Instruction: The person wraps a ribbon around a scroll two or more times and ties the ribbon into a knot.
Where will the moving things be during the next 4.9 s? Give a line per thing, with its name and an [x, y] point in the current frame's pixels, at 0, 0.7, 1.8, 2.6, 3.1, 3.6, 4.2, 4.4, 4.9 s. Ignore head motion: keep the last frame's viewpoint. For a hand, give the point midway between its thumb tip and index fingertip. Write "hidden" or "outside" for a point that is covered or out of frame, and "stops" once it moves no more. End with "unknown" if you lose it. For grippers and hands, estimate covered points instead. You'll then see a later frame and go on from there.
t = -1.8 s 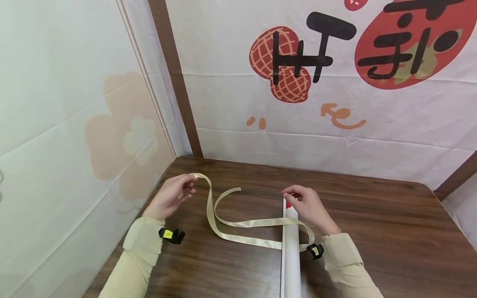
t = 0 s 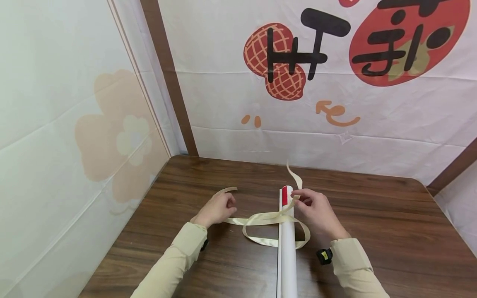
cream satin ribbon: [270, 218] [273, 217] [283, 228] [285, 230] stops
left hand: [226, 206] [209, 219] [191, 211] [191, 209] [213, 211] [245, 218] [267, 229] [268, 231] [270, 234]
right hand: [283, 198] [307, 197] [352, 190] [350, 204] [346, 210] [337, 210] [337, 218] [340, 214] [339, 206]

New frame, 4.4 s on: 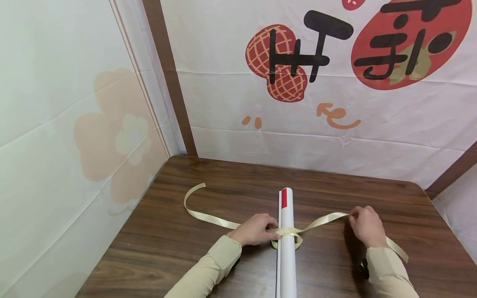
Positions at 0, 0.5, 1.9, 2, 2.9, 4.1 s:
right hand: [340, 216] [339, 209] [294, 224] [291, 225] [289, 224] [283, 228]

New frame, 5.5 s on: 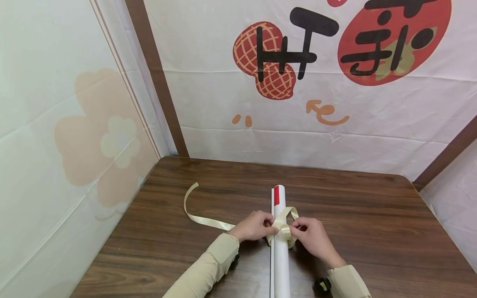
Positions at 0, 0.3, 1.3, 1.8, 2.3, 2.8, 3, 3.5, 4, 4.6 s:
left hand: [266, 231] [265, 231] [253, 229] [240, 226] [234, 219] [229, 217] [227, 217] [225, 219] [223, 220] [214, 219]
right hand: [280, 229] [277, 228] [294, 223] [318, 212] [329, 205] [339, 204] [342, 202] [358, 203] [374, 207] [386, 209]

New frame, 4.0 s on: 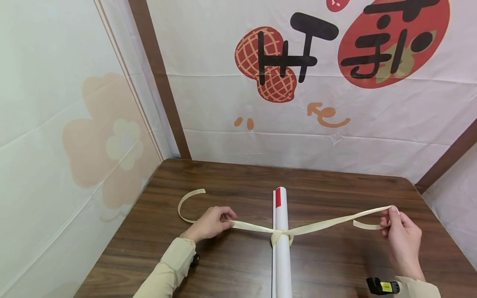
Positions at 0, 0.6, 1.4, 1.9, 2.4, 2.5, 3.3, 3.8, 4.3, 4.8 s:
left hand: [225, 221] [216, 220] [211, 222] [210, 225] [207, 230] [207, 231] [205, 231] [202, 228] [213, 228] [236, 230]
right hand: [375, 208] [387, 210] [395, 218] [397, 222] [395, 226] [394, 229] [397, 241] [409, 241] [393, 238] [357, 232]

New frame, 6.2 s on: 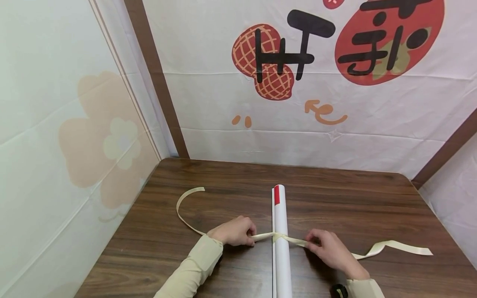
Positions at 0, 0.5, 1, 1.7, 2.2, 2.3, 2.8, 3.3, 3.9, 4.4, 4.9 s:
left hand: [243, 243] [240, 248] [258, 243] [267, 233] [269, 228] [270, 227] [269, 227] [266, 224] [263, 225] [264, 223] [266, 221]
right hand: [295, 244] [295, 244] [295, 244] [298, 247] [298, 247] [298, 247] [298, 248] [298, 248] [298, 248] [299, 248] [305, 242]

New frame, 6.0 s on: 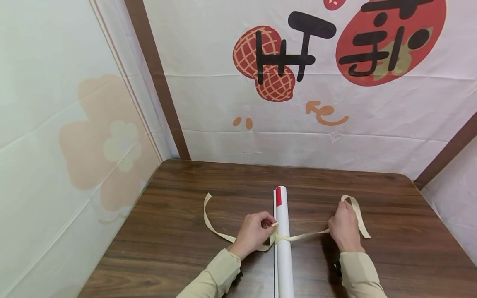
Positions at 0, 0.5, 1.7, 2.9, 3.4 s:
right hand: [329, 212] [282, 205] [279, 211] [268, 229] [273, 227]

